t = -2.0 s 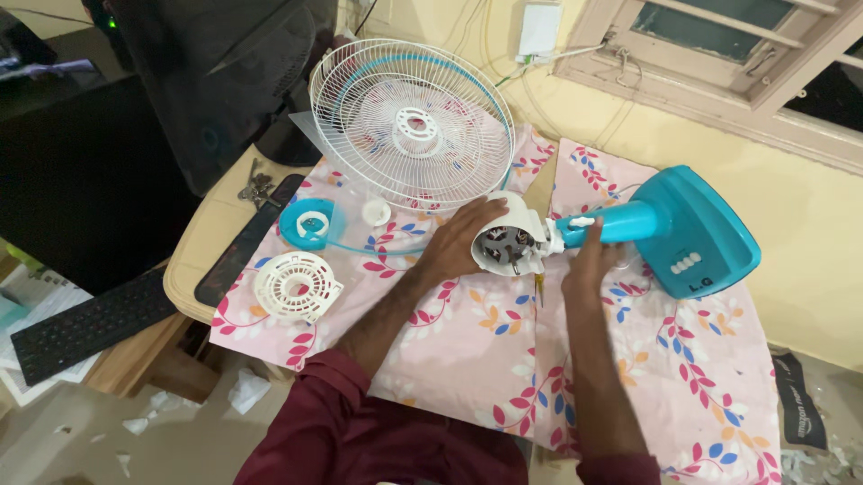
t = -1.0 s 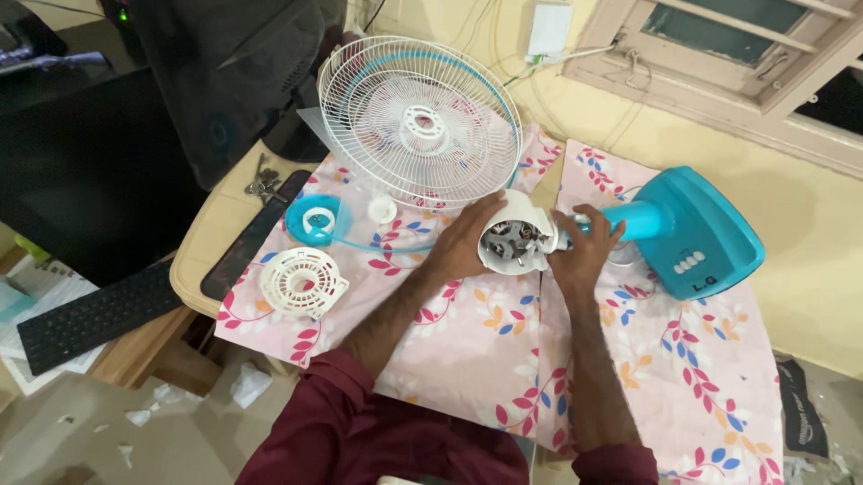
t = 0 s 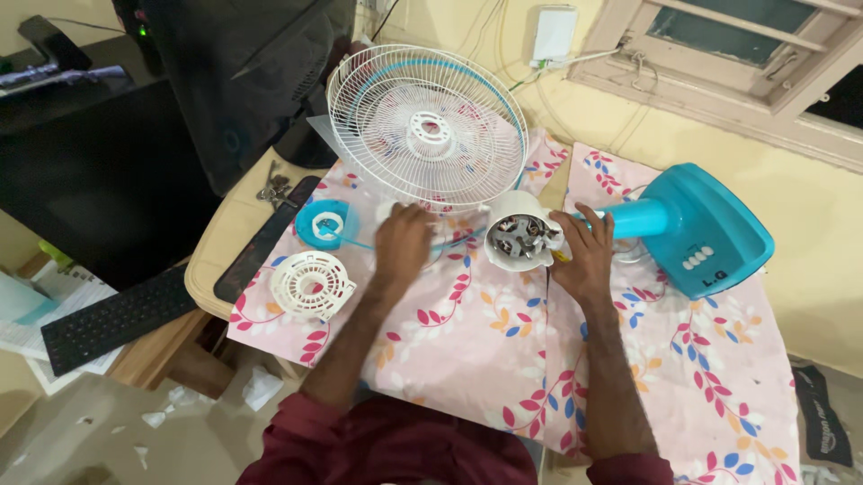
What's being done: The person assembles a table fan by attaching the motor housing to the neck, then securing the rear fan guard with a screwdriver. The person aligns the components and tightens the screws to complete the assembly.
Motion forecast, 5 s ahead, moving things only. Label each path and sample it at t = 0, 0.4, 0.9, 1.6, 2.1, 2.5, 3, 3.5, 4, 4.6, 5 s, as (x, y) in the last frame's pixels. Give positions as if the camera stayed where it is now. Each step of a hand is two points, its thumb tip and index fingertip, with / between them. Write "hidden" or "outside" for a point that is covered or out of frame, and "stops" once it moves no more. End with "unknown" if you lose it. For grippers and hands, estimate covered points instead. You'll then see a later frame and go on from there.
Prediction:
round white vented motor cover: (311, 284) (311, 284) (311, 284) (311, 284) (311, 284) (309, 279) (503, 245) (534, 262) (516, 253) (528, 247) (533, 256)
left hand: (427, 232)/(432, 222) (401, 239)/(402, 231) (416, 258)/(416, 240) (484, 271)/(479, 237) (437, 268)/(434, 232) (328, 310)/(332, 298) (458, 233)/(456, 224) (505, 281)/(498, 266) (506, 288)/(487, 260) (511, 282)/(504, 258) (515, 256)/(558, 229)

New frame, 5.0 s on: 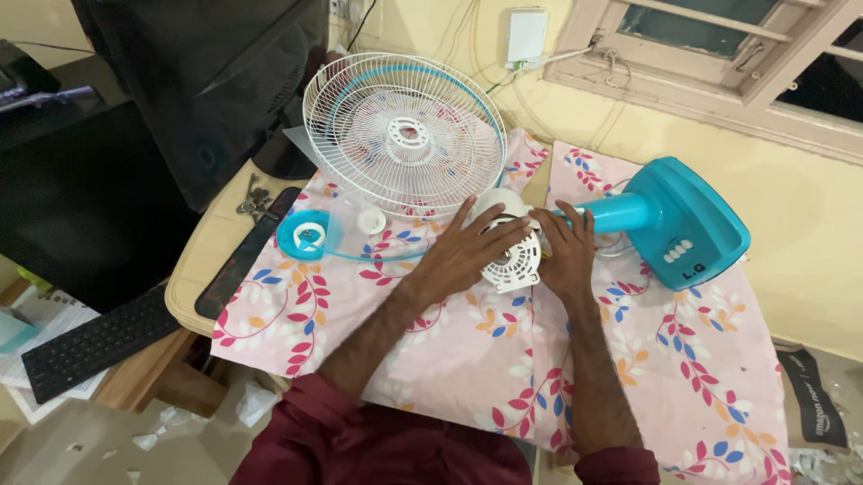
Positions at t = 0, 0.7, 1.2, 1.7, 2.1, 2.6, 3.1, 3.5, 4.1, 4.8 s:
round white vented motor cover: (510, 256) (505, 245) (505, 243) (506, 241) (507, 236) stops
left hand: (491, 257)/(530, 227) (508, 278)/(496, 211) (515, 270)/(495, 207) (518, 272)/(506, 207) (515, 271)/(507, 199) (517, 266)/(521, 201) (515, 262)/(532, 203) stops
right hand: (524, 246)/(532, 210) (521, 250)/(531, 212) (523, 249)/(532, 213) (525, 250)/(532, 212) (528, 247)/(534, 212) (529, 250)/(534, 212) (549, 259)/(545, 222) (557, 229)/(529, 225) (541, 230)/(535, 222) (525, 242)/(526, 214)

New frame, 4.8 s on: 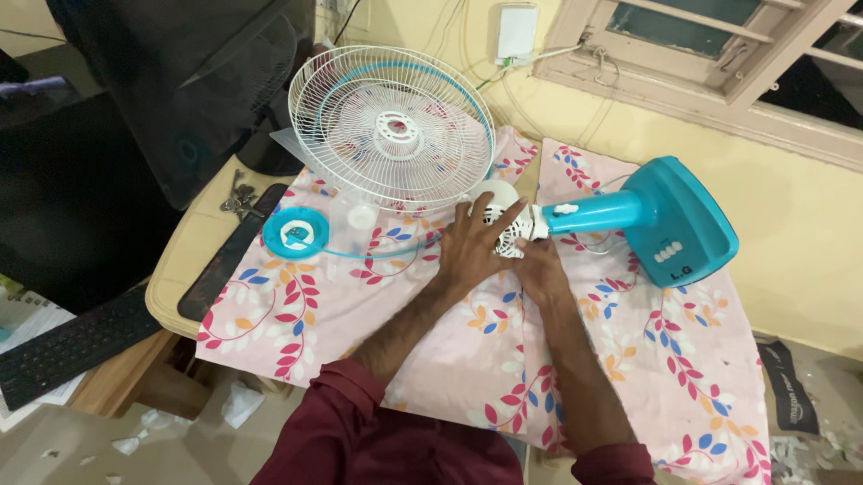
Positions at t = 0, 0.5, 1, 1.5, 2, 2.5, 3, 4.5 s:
left hand: (513, 263)/(525, 204) (510, 261)/(525, 202) (473, 251)/(469, 186) (467, 228)/(469, 205) (464, 225)/(469, 208) (479, 217)/(476, 203) (473, 221)/(472, 207) (472, 221)/(471, 208)
right hand: (517, 241)/(519, 213) (521, 238)/(526, 204) (520, 236)/(527, 210) (523, 236)/(524, 210) (520, 237)/(523, 212) (532, 229)/(520, 210) (539, 224)/(529, 203) (525, 252)/(526, 220)

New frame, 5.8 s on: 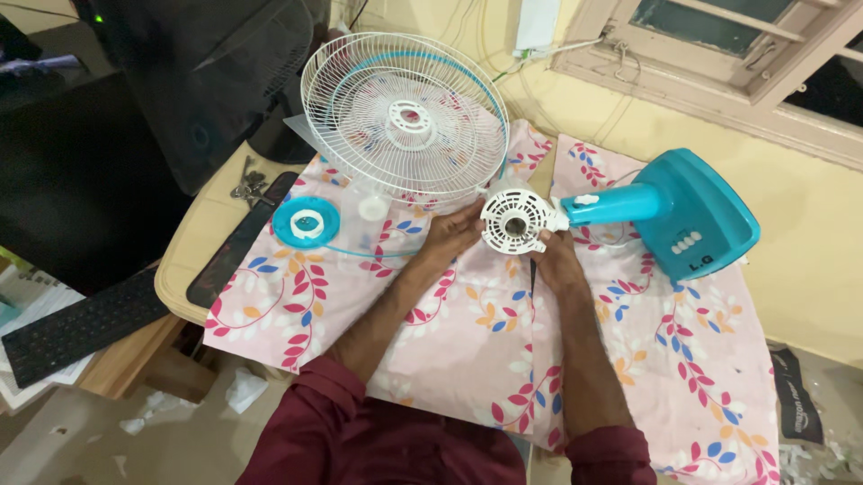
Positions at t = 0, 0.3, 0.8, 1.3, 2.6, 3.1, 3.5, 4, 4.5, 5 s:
round white vented motor cover: (515, 222) (515, 218) (515, 223) (512, 233) (510, 230) (514, 230) (513, 231) (511, 235) (514, 233) (503, 241)
left hand: (482, 226)/(482, 204) (482, 220)/(484, 198) (486, 222)/(492, 204) (489, 201)/(491, 195) (512, 222)/(492, 192) (517, 223)/(497, 196) (511, 218)/(496, 194) (507, 224)/(493, 195) (526, 228)/(508, 175) (517, 236)/(537, 201)
right hand: (542, 230)/(540, 207) (543, 230)/(540, 206) (543, 234)/(542, 204) (539, 248)/(541, 211) (550, 233)/(532, 213) (557, 225)/(542, 211) (553, 225)/(540, 209) (553, 224)/(543, 198) (554, 224)/(546, 201) (543, 238)/(539, 212)

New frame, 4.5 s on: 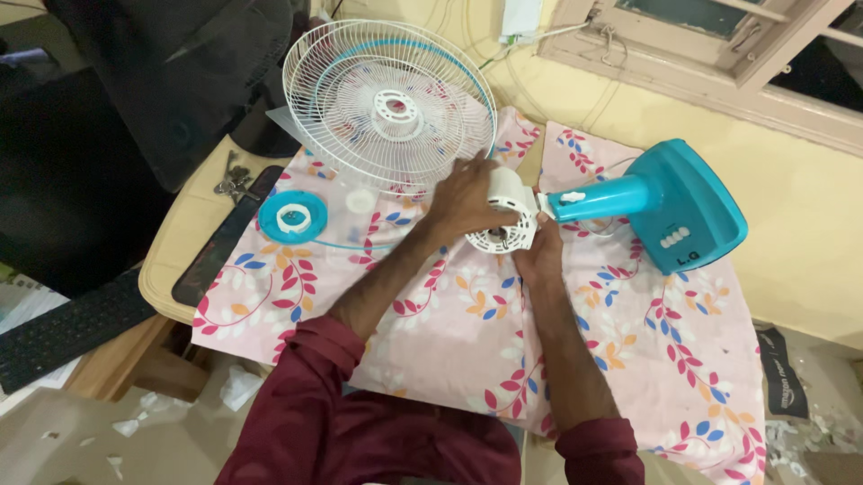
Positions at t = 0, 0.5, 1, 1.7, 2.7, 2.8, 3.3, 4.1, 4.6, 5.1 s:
teal table fan body with white motor housing: (605, 198) (600, 198) (605, 196) (599, 205) (602, 231) (596, 228) (590, 224) (605, 259) stops
round white vented motor cover: (502, 225) (490, 234) (496, 231) (489, 251) (469, 276) (471, 275) (475, 267) (472, 260) stops
left hand: (513, 220)/(494, 167) (504, 228)/(524, 193) (518, 224)/(535, 198) (519, 248)/(535, 222) (482, 282)/(514, 227) (482, 279)/(512, 226) (493, 268)/(508, 211) (492, 259)/(508, 220) (489, 263)/(513, 229) (486, 266)/(507, 220)
right hand: (541, 216)/(532, 192) (530, 230)/(526, 204) (530, 228)/(522, 206) (528, 243)/(524, 218) (502, 296)/(508, 227) (503, 292)/(505, 225) (564, 232)/(553, 191) (577, 266)/(563, 239) (571, 268)/(556, 237) (562, 273)/(550, 217)

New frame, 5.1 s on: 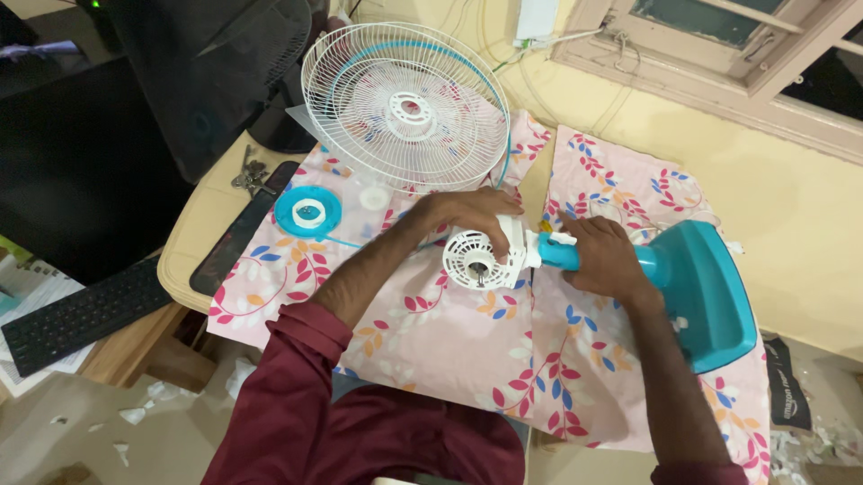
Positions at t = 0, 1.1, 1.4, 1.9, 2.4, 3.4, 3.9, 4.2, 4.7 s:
yellow-handled screwdriver: (545, 228) hidden hidden hidden hidden (547, 288) (546, 294) (542, 296) (547, 274)
left hand: (497, 263)/(518, 219) (498, 260)/(522, 232) (499, 261)/(522, 231) (488, 255)/(515, 241) (487, 255)/(506, 252) (484, 260)/(506, 250) (485, 257)/(506, 252) (490, 257)/(511, 241) (494, 257)/(512, 231)
right hand: (572, 273)/(562, 216) (529, 256)/(518, 234) (529, 256)/(518, 233) (577, 276)/(576, 272) (555, 268)/(548, 251) (531, 272)/(543, 270) (530, 272)/(541, 277) (526, 273)/(535, 274) (525, 262)/(535, 252)

